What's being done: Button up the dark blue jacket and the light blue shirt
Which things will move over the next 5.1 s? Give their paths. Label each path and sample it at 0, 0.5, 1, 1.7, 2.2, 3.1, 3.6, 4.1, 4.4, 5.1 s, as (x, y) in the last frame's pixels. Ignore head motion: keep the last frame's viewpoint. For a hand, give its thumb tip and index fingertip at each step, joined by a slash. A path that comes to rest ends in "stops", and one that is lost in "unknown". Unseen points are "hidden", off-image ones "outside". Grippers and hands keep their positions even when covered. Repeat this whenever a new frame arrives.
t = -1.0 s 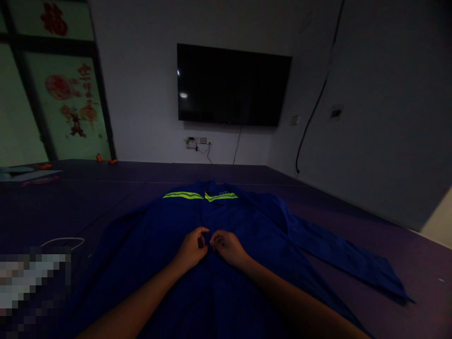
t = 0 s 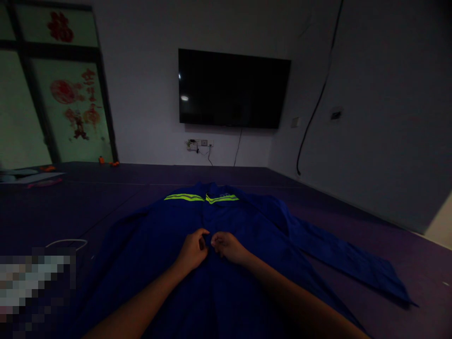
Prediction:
dark blue jacket: (211, 252) (211, 253) (214, 255) (212, 262) (211, 263) (211, 256) (207, 257) stops
left hand: (204, 250)/(211, 235) (206, 248)/(210, 235) (215, 263)/(217, 238) unknown
right hand: (212, 245)/(212, 247) (212, 244)/(212, 246) (216, 241)/(214, 240) outside outside (223, 312)/(229, 312) (214, 291)/(214, 293) (216, 291)/(214, 292) (214, 296)/(213, 290) (213, 294)/(217, 294)

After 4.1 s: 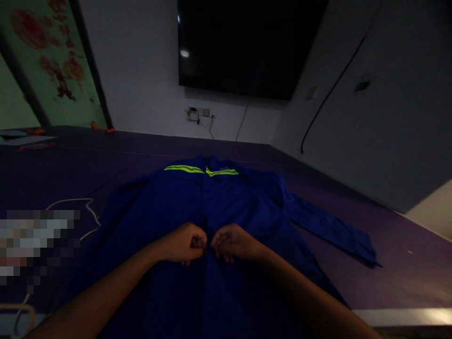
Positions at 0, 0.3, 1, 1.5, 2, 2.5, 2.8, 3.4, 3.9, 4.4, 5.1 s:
left hand: (201, 255)/(203, 257) (200, 253)/(203, 256) (201, 252)/(202, 255) (201, 250)/(200, 253) (201, 250)/(201, 254) (201, 250)/(202, 254) (201, 249)/(202, 254) (202, 248)/(203, 254) (203, 249)/(203, 255) (199, 249)/(209, 245) (198, 249)/(205, 252)

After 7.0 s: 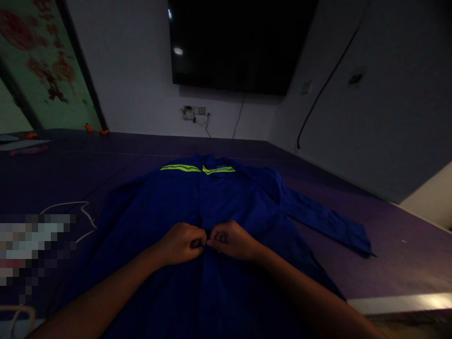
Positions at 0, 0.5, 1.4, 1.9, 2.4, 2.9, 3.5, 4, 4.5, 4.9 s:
dark blue jacket: (205, 221) (205, 222) (204, 221) (204, 222) (205, 222) (203, 223) (204, 233) (204, 237) stops
left hand: (197, 248)/(200, 251) (197, 249)/(200, 252) (197, 252)/(205, 256) (197, 253)/(205, 257) (201, 265)/(198, 254) (207, 258)/(188, 250) (187, 320)/(196, 320) (209, 328)/(214, 314) (208, 326)/(215, 329) (215, 325)/(215, 334)
right hand: (209, 245)/(211, 246) (209, 243)/(213, 246) (209, 243)/(212, 247) (209, 245)/(215, 249) (206, 250)/(209, 251) (209, 242)/(213, 239) outside/(212, 315) (229, 322)/(225, 331) (229, 321)/(225, 314) (227, 326)/(226, 314)

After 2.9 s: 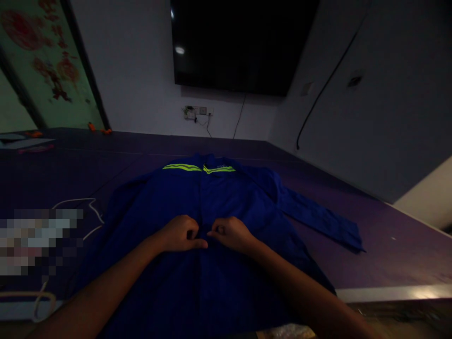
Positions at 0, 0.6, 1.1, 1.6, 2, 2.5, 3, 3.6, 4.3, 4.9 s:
dark blue jacket: (204, 218) (205, 226) (205, 230) stops
left hand: (208, 250)/(190, 243) (189, 302)/(197, 302) (209, 309)/(213, 298) (208, 307)/(214, 310) (214, 305)/(214, 313) (212, 301)/(215, 310) (209, 304)/(212, 312) (211, 300)/(208, 293) (208, 310)/(209, 296) (207, 312)/(210, 299)
right hand: (209, 236)/(213, 234) (212, 338)/(212, 299) (226, 304)/(223, 312) (227, 303)/(223, 298) (225, 307)/(224, 298) (222, 304)/(220, 314) (219, 308)/(217, 308) (217, 307)/(220, 316) (216, 302)/(219, 311) (218, 295)/(221, 306)

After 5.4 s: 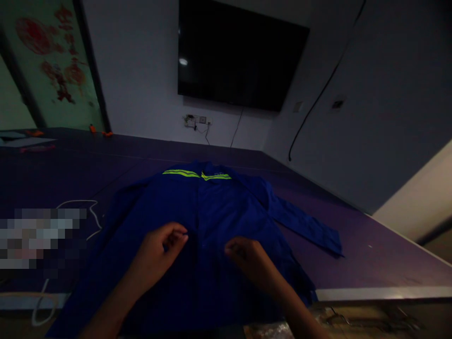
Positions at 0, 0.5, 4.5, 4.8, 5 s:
dark blue jacket: (201, 229) (207, 218) (259, 193) (254, 186) (238, 176)
light blue shirt: hidden hidden (152, 151) (153, 180) (154, 182)
left hand: (189, 238)/(188, 235) (176, 158)/(171, 154) (170, 157)/(177, 157) (134, 150)/(129, 147) (130, 150)/(125, 147)
right hand: (227, 250)/(225, 253) (239, 172)/(245, 164) (298, 184)/(301, 183) (274, 171)/(282, 170) (211, 152)/(216, 151)

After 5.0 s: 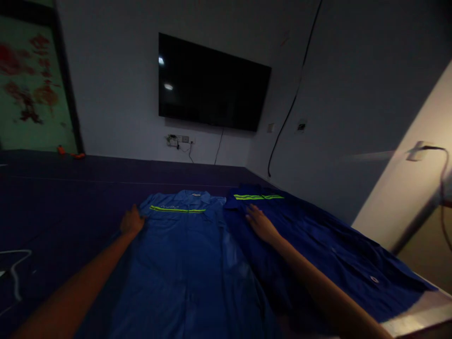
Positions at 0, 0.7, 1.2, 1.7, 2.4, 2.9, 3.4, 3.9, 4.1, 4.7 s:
light blue shirt: (182, 264) (154, 272) (146, 281) (148, 266) (160, 254) (163, 251) (167, 249) stops
left hand: (142, 215)/(133, 209) (108, 221)/(94, 212) (15, 303)/(27, 298) (149, 217)/(152, 216) (167, 212)/(164, 212) (165, 211)/(165, 212) stops
right hand: (258, 217)/(256, 210) (190, 222)/(194, 215) (187, 224)/(190, 216) (171, 212)/(169, 208) (176, 213)/(175, 214) (169, 212)/(169, 210) (173, 210)/(171, 208) stops

